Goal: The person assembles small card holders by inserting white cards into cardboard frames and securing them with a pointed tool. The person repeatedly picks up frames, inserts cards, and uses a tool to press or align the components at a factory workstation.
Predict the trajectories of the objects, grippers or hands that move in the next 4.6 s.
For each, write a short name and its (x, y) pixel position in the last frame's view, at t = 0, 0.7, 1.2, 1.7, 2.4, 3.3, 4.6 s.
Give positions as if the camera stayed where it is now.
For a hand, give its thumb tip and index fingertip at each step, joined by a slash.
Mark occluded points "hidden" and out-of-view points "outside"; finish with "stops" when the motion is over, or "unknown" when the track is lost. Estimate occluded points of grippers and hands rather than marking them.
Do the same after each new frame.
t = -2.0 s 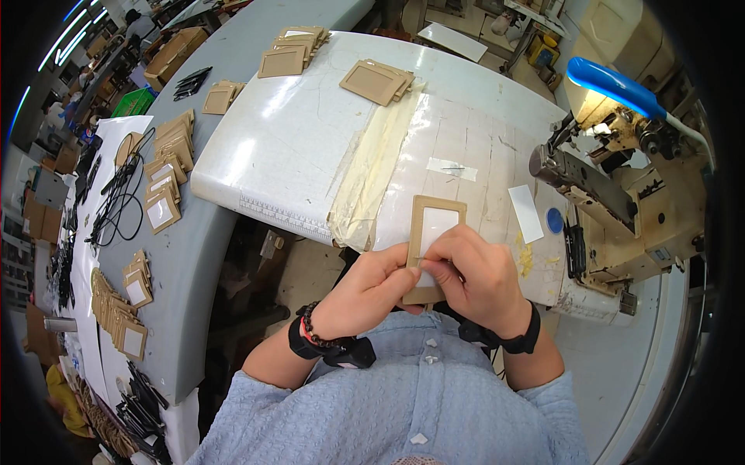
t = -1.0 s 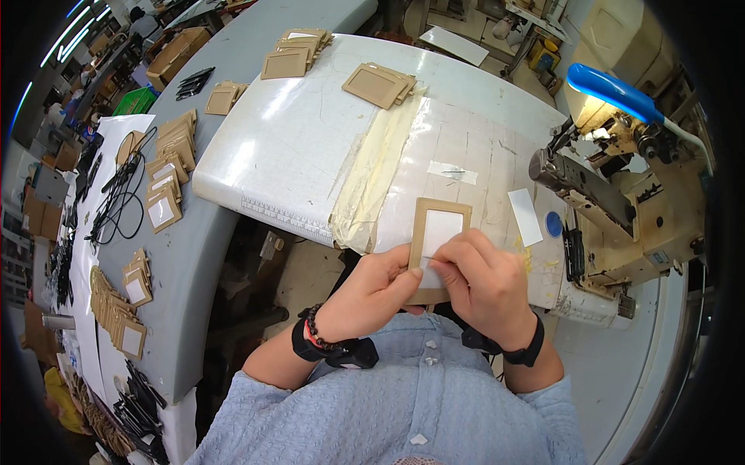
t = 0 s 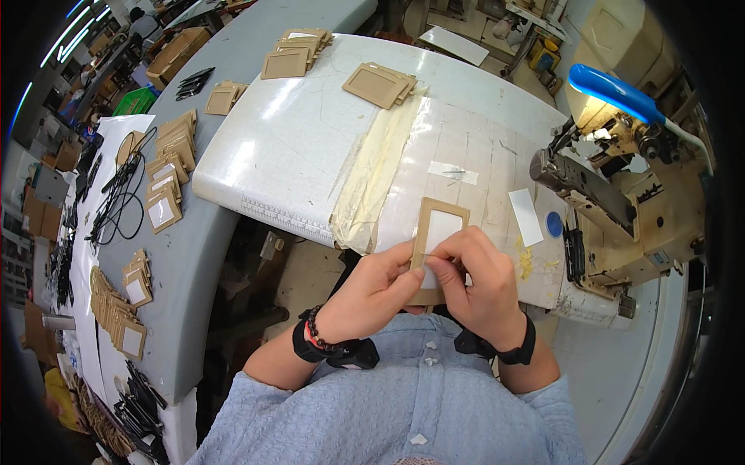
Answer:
tan card holder with white card: (438, 250) (437, 246) (437, 239) (430, 242) (426, 242) stops
wooden-handled awl: (461, 270) (448, 273) (457, 270) (447, 265) (442, 261) stops
left hand: (421, 272)/(436, 255) (409, 259)/(421, 249) (403, 252)/(417, 243) (401, 256)/(418, 245) (398, 252)/(412, 248) (401, 253)/(403, 248) (398, 252)/(402, 250)
right hand: (437, 260)/(444, 256) (431, 263)/(436, 258) (451, 279)/(442, 257) (444, 282)/(433, 250) (444, 277)/(429, 245) (439, 278)/(427, 248) (435, 281)/(424, 249)

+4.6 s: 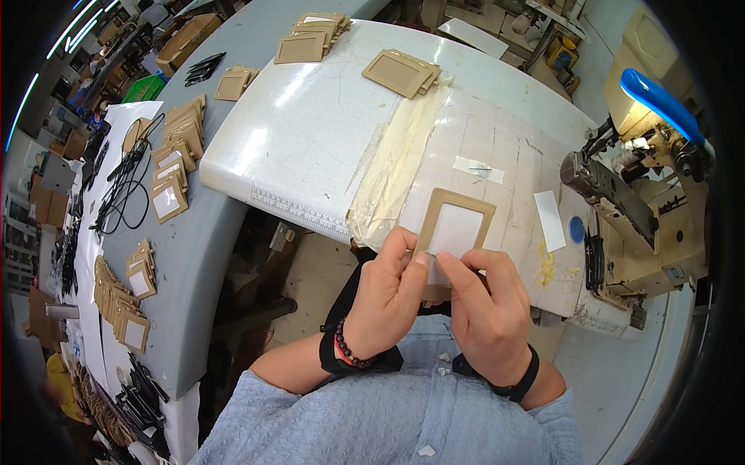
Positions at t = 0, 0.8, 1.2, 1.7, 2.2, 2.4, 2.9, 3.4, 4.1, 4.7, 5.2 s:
tan card holder with white card: (451, 242) (454, 250) (430, 212) (453, 245) (431, 258) (426, 256) (415, 257) (421, 259) (427, 267) (425, 265) (422, 256)
wooden-handled awl: (468, 270) (470, 273) (515, 288) (522, 271) (528, 284) (532, 292) (554, 255) (489, 328) (493, 330) (496, 326) (488, 325)
left hand: (421, 254)/(425, 252) (421, 243)/(425, 259) (399, 222)/(416, 224) (418, 259)/(430, 224) (436, 262)/(442, 240) (430, 257)/(436, 231) (416, 252)/(426, 229) (422, 260)/(431, 235) (430, 266)/(440, 242) (427, 261)/(434, 241) (429, 266)/(426, 231)
right hand: (460, 288)/(452, 254) (461, 289)/(450, 260) (477, 277)/(511, 229) (488, 258)/(498, 207) (535, 242)/(528, 196) (532, 244)/(513, 228) (541, 231)/(505, 230) (462, 317)/(461, 300) (467, 314)/(465, 313) (471, 305)/(467, 304) (470, 300)/(468, 294)

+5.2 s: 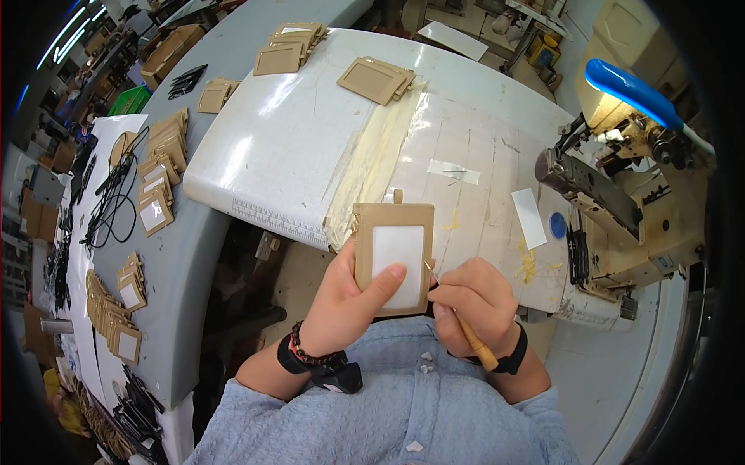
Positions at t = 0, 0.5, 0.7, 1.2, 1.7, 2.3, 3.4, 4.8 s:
tan card holder with white card: (396, 259) (403, 273) (399, 273) (385, 272) (385, 269) (383, 270) stops
wooden-handled awl: (464, 324) (488, 242) (476, 235) (495, 274) (470, 317) (469, 316) (493, 307) (476, 320)
left hand: (402, 269)/(400, 234) (410, 282)/(412, 253) (408, 280)/(409, 244) (406, 280)/(412, 249) (408, 279)/(412, 240) (406, 279)/(411, 243) (406, 283)/(411, 248) (406, 286)/(410, 251)
right hand: (445, 300)/(442, 295) (462, 255)/(454, 273) (455, 245)/(451, 263) (465, 266)/(453, 262) (443, 305)/(433, 299) (440, 302)/(432, 298) (460, 303)/(450, 301) (446, 304)/(437, 304)

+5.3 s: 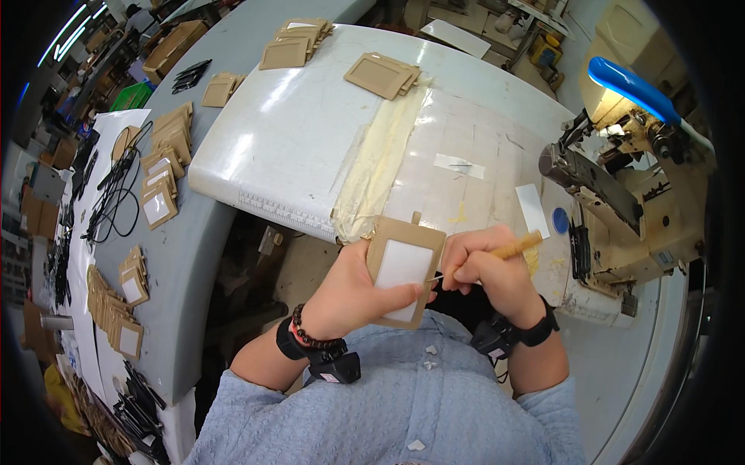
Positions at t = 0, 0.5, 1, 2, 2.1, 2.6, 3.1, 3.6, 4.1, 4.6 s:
tan card holder with white card: (403, 273) (420, 261) (418, 278) (434, 248) (437, 253) (444, 278) stops
wooden-handled awl: (491, 257) (460, 242) (530, 232) (542, 279) (540, 278) (485, 320) stops
left hand: (417, 285)/(419, 251) (432, 278)/(427, 248) (432, 300)/(444, 267) (420, 279)/(435, 253) (421, 282)/(436, 256) (429, 311)/(443, 288) (431, 311)/(443, 289) (431, 312)/(443, 288) (431, 314)/(444, 290) (426, 310)/(439, 288)
right hand: (458, 268)/(452, 283) (442, 249)/(442, 269) (488, 216)/(475, 219) (532, 237)/(488, 218) (524, 248)/(484, 232) (456, 314)/(461, 305) (454, 312)/(458, 304) (457, 311)/(459, 304) (456, 309)/(459, 303) (457, 294)/(455, 297)

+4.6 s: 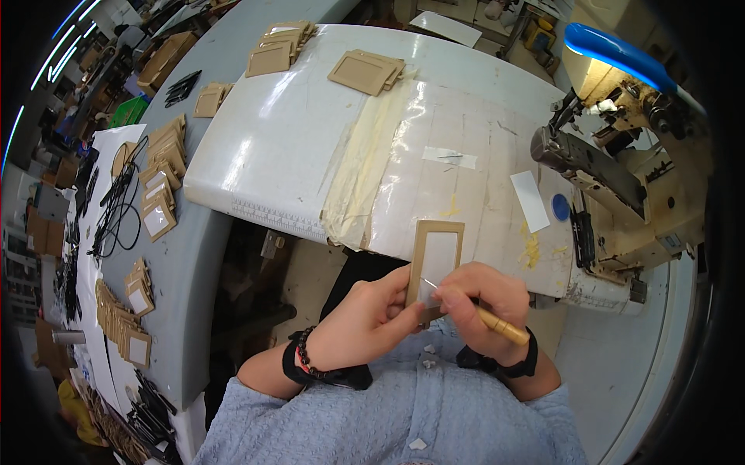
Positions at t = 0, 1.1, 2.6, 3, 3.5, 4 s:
tan card holder with white card: (436, 269) (436, 244) (440, 251) stops
wooden-handled awl: (478, 314) (475, 331) (502, 293) (496, 291) (493, 290) (489, 285)
left hand: (420, 307)/(433, 284) (416, 280)/(440, 272) (420, 278)/(442, 273) (419, 276)/(441, 279) (419, 278)/(443, 278) (418, 285)/(428, 283)
right hand: (449, 291)/(448, 294) (446, 300)/(440, 296) (482, 264)/(461, 289) (473, 267)/(454, 286) (468, 270)/(451, 285) (459, 258)/(446, 285)

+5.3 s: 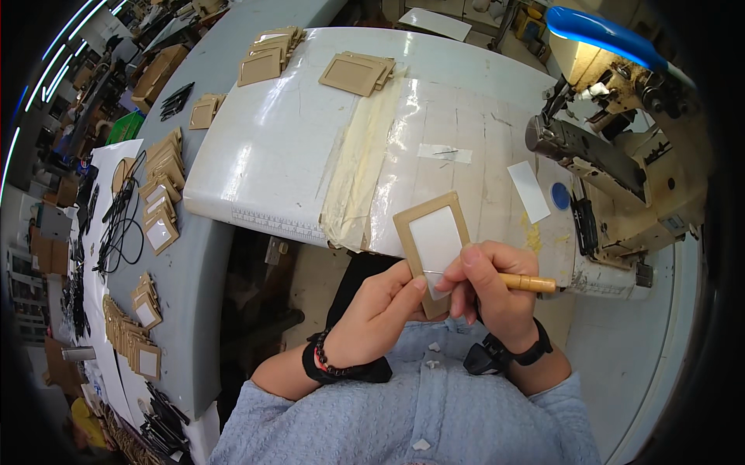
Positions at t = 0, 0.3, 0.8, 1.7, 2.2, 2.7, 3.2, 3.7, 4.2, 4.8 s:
tan card holder with white card: (435, 250) (436, 250) (437, 248) (435, 249) (446, 271) stops
wooden-handled awl: (494, 280) (494, 280) (475, 327) (492, 256) (509, 282) (498, 285) (498, 285) (499, 286) (489, 261) (553, 267)
left hand: (420, 281)/(440, 267) (419, 281)/(439, 268) (419, 285)/(434, 277) (422, 286)/(433, 278) (424, 284)/(446, 284) (425, 288)/(444, 292) (425, 290)/(444, 294) (425, 289)/(445, 293) (424, 292)/(434, 289) (412, 287)/(435, 278)
right hand: (468, 253)/(451, 280) (468, 255)/(451, 281) (455, 284)/(444, 290) (464, 233)/(451, 270) (483, 254)/(468, 281) (472, 262)/(457, 289) (471, 262)/(457, 291) (472, 262)/(459, 291) (465, 241)/(453, 276) (545, 255)/(511, 242)

